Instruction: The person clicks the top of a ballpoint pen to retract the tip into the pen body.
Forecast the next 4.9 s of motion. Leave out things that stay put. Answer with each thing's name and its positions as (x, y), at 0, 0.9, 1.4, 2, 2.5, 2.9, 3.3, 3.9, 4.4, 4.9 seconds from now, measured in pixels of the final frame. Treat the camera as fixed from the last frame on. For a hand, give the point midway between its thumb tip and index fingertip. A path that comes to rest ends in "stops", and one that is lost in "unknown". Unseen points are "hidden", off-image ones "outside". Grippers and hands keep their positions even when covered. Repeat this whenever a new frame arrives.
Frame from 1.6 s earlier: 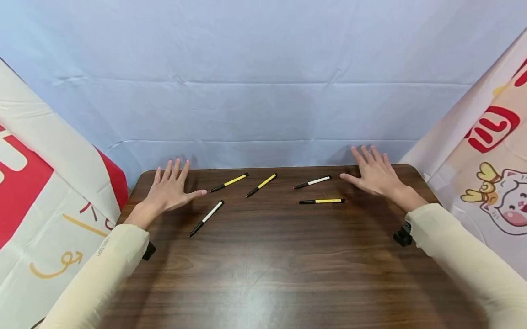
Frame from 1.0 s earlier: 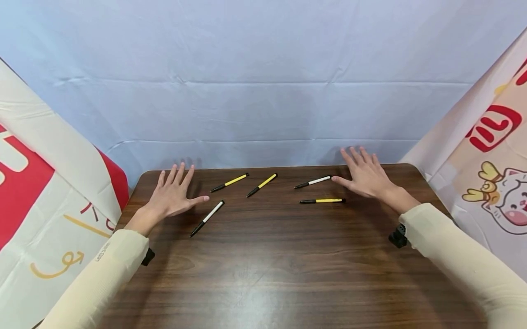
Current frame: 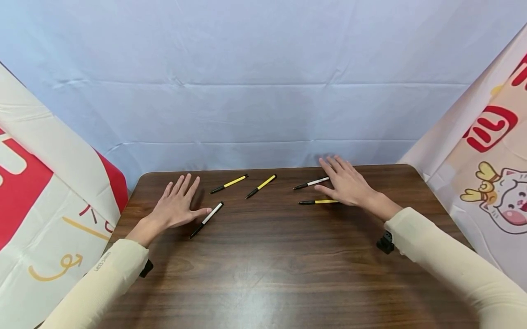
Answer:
right hand: (324, 174) (306, 183) (296, 187) (282, 193) (270, 197) (260, 200) (251, 201) (239, 200) (235, 198) (231, 198)

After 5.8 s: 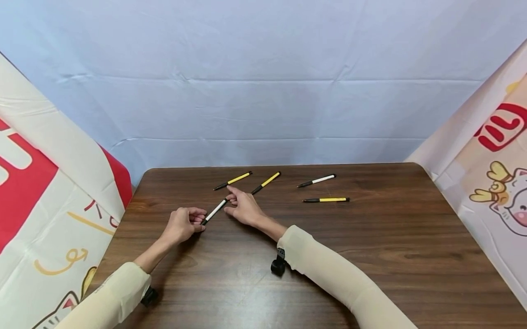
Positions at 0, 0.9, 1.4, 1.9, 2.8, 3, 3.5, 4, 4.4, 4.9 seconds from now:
white and black ballpoint pen: (211, 216) (215, 212) (221, 209) (229, 204) (233, 203) (233, 204) (232, 205) (232, 206) (230, 207) (225, 210)
left hand: (212, 221) (218, 220) (227, 216) (236, 211) (239, 209) (240, 210) (239, 210) (239, 213) (237, 214) (232, 216)
right hand: (232, 196) (230, 194) (231, 192) (236, 189) (238, 188) (239, 189) (239, 191) (238, 193) (236, 193) (233, 194)

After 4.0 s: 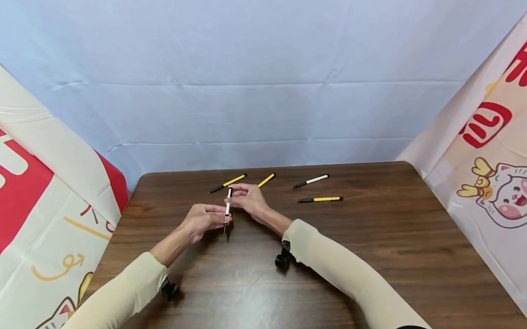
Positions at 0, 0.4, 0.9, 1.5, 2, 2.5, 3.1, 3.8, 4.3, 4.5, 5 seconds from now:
white and black ballpoint pen: (227, 207) (226, 208) (221, 211) (217, 216) (215, 220) (215, 222) stops
left hand: (235, 214) (233, 215) (228, 218) (225, 224) (221, 226) (222, 230) (221, 230) (221, 227) (219, 215) (219, 209) (220, 196)
right hand: (233, 194) (232, 194) (228, 195) (225, 200) (225, 204) (224, 207) (223, 208) (226, 208) (231, 197) (234, 194) (240, 185)

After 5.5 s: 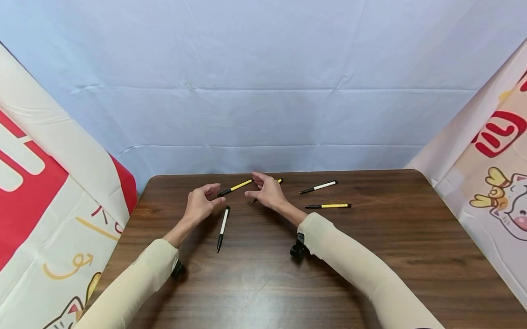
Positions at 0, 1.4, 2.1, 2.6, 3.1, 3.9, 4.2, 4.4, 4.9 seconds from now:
yellow and black ballpoint pen: (236, 187) (236, 187) (237, 187) (237, 187) (239, 186) (243, 185) (245, 186) stops
left hand: (228, 192) (232, 189) (233, 192) (233, 191) (236, 190) (241, 193) (246, 195) (249, 196) (254, 196)
right hand: (255, 183) (256, 179) (256, 179) (255, 179) (256, 178) (257, 172) stops

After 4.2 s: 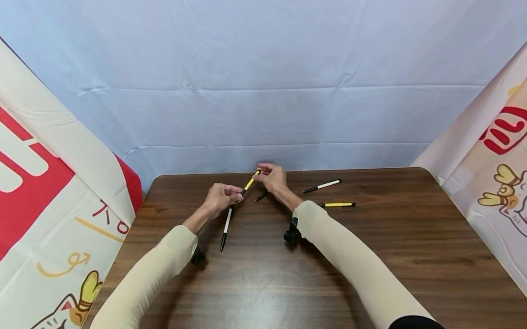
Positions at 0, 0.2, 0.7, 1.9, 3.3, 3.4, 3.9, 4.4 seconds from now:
yellow and black ballpoint pen: (248, 186) (249, 185) (252, 185) (256, 188) (254, 192) (253, 193) (252, 198) (249, 206)
left hand: (249, 194) (252, 195) (257, 195) (262, 194) (261, 200) (261, 200) (259, 207) (256, 214)
right hand: (261, 171) (261, 171) (260, 171) (261, 172) (258, 177) (258, 177) (257, 182) (254, 188)

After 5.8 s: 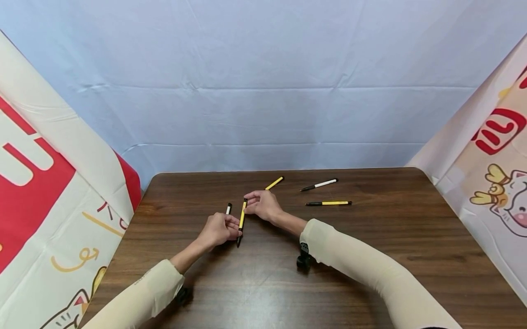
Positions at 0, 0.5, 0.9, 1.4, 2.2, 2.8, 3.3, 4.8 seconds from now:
left hand: (248, 230) (247, 232) (247, 231) (247, 230) (248, 210) (259, 196) (263, 189) (270, 191)
right hand: (250, 204) (250, 207) (250, 208) (251, 209) (265, 200) (279, 190) (286, 183) (286, 176)

